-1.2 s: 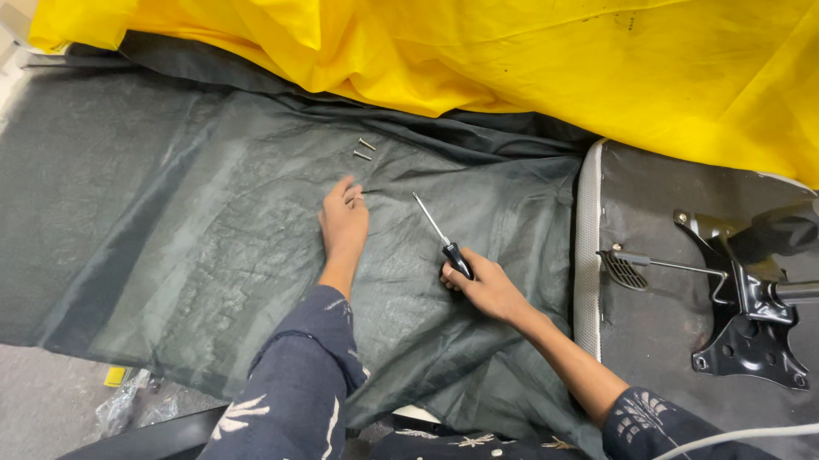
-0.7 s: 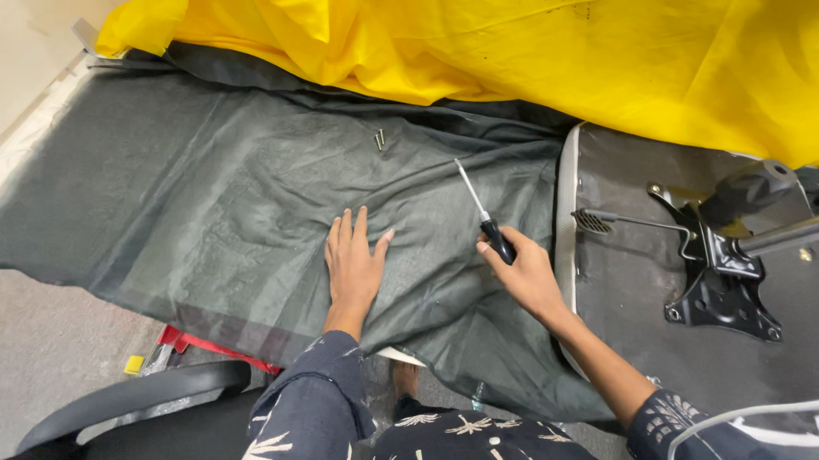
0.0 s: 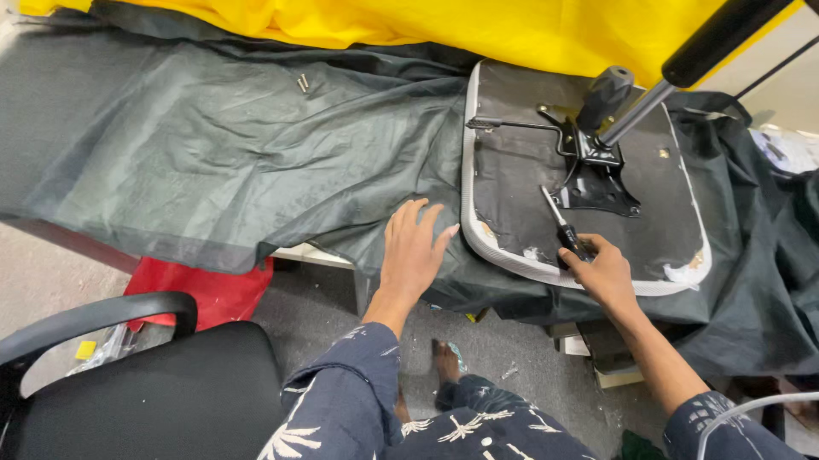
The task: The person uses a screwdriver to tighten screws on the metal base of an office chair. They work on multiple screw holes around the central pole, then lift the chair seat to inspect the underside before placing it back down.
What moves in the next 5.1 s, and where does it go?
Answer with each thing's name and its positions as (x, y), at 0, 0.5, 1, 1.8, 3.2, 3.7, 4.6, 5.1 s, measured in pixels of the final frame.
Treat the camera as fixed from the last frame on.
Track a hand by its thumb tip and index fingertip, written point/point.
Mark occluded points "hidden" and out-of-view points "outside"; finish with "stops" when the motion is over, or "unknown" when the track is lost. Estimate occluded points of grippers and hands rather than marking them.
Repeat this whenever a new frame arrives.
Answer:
black-handled screwdriver: (563, 227) (584, 222) (594, 208) (631, 222) (679, 247) stops
office chair seat with metal base and pole: (586, 176) (586, 176) (586, 176) (586, 176) (586, 176) (586, 171) (541, 186) (564, 192)
left hand: (452, 232)/(437, 205) (528, 240)/(512, 211) (559, 239)/(519, 211) (576, 240)/(521, 205) (586, 221)/(548, 206) (664, 140)/(607, 127) (621, 82)/(601, 111) (640, 86)/(620, 114)
right hand: (561, 251)/(573, 241) (615, 247)/(624, 230) (648, 223)/(651, 204) (689, 235)/(694, 216) (719, 220)/(727, 202) (687, 200)/(672, 189) (643, 178)/(633, 196) (683, 186)/(648, 198)

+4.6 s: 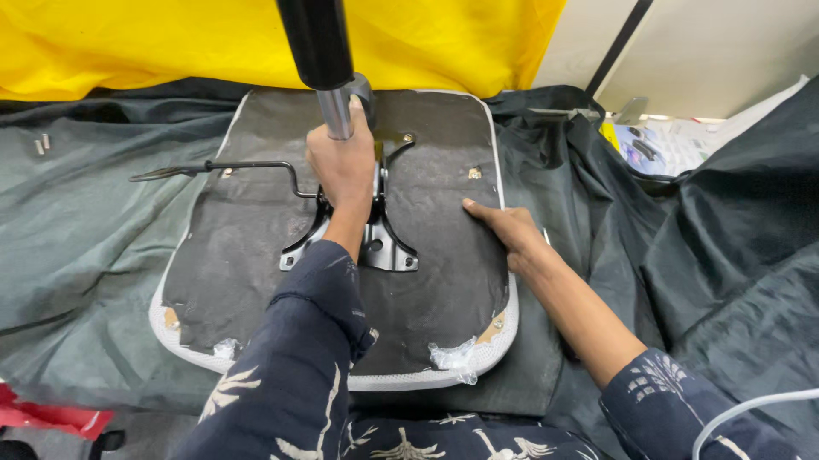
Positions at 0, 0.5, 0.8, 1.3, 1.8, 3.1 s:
office chair seat with metal base and pole: (352, 230) (363, 238) (377, 256) (352, 241) (352, 229) (352, 223)
left hand: (356, 99)/(359, 138) (373, 102)/(370, 139) (397, 109)/(390, 143) (376, 109)/(365, 137) (388, 108)/(369, 125) (361, 114)/(359, 136)
right hand: (468, 207)/(474, 227) (497, 217)/(480, 231) (531, 264)/(501, 271) (532, 245)/(511, 243) (501, 293)/(490, 283) (464, 326)/(447, 333)

